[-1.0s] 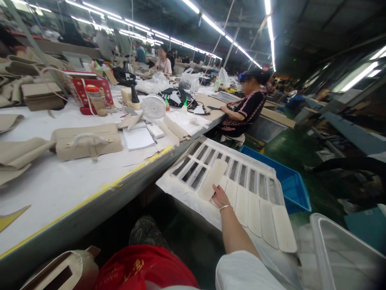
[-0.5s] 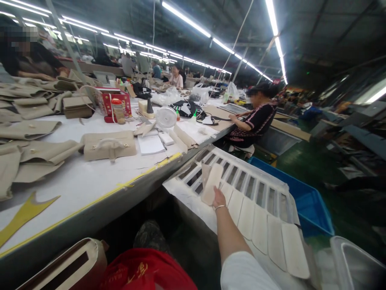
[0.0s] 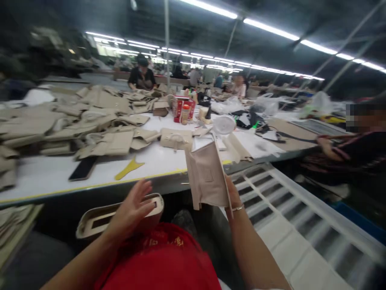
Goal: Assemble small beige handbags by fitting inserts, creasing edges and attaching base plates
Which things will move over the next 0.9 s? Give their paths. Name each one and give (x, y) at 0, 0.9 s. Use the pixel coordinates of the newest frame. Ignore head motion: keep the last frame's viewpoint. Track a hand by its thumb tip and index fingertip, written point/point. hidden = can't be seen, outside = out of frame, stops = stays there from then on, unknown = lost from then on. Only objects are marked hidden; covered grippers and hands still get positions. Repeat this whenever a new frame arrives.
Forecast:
beige lining insert with cream base: (207, 176) (116, 191)
small beige handbag shell: (119, 219) (112, 229)
left hand: (152, 202)/(147, 181) (82, 208)/(84, 203)
right hand: (224, 175)/(213, 174) (148, 198)/(138, 176)

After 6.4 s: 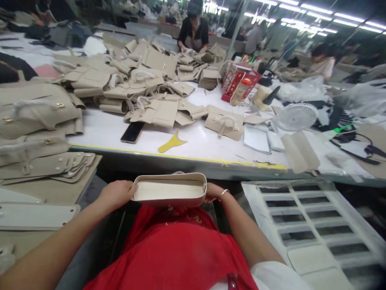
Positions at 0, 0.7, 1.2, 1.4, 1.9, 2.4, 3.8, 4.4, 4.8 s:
left hand: (136, 185)/(131, 192) (137, 185)/(131, 194) (137, 185)/(132, 192) (137, 185)/(132, 193) (133, 176)/(130, 195) (134, 184)/(129, 191) (139, 183)/(129, 189) (196, 207)/(199, 194) (193, 210)/(198, 195)
right hand: (202, 180)/(204, 191) (206, 192)/(205, 201) (204, 190)/(206, 195) (204, 189)/(206, 195) (200, 188)/(205, 197) (202, 187)/(206, 195) stops

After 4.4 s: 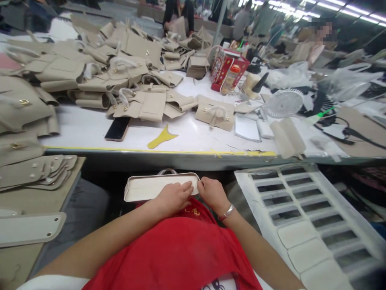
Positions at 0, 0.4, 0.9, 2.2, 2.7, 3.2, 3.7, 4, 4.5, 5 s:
beige lining insert with cream base: (158, 188) (159, 187) (158, 187) (163, 185) (168, 190) (169, 189) (164, 189) stops
left hand: (192, 201)/(194, 188) (189, 204)/(193, 189) (192, 208)/(194, 188) (135, 184)/(126, 185) (173, 176)/(177, 175) (173, 178)/(176, 180) (167, 177)/(171, 178) (156, 178)/(161, 179) (128, 182)/(138, 181) (132, 184)/(133, 182)
right hand: (199, 181)/(202, 187) (198, 178)/(201, 188) (193, 182)/(199, 186) (193, 180)/(200, 183) (189, 176)/(186, 176) (189, 176)/(189, 178) (175, 176)/(180, 173) (162, 176)/(167, 174) (138, 179)/(144, 175) (163, 176)/(169, 173)

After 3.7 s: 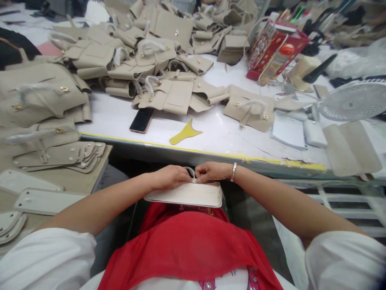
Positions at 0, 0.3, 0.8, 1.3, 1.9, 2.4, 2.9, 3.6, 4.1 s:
beige lining insert with cream base: (183, 195) (181, 194) (179, 192) (182, 193) (181, 197) (183, 194) (182, 191) (180, 188) (179, 187)
small beige handbag shell: (183, 193) (181, 192) (179, 192) (182, 192) (181, 198) (183, 194) (182, 191) (180, 188) (179, 186)
left hand: (188, 183)/(192, 184) (176, 181)/(181, 183) (149, 181)/(158, 181) (152, 184)/(153, 182) (190, 212)/(193, 208) (193, 207)/(191, 206) (191, 201)/(187, 201) (190, 196)/(186, 197) (172, 195)/(170, 195)
right hand: (197, 183)/(202, 180) (183, 181)/(188, 178) (158, 179)/(164, 176) (184, 181)/(190, 177) (215, 216)/(212, 214) (214, 207)/(214, 208) (212, 202)/(215, 218) (194, 200)/(187, 205) (183, 197)/(175, 202)

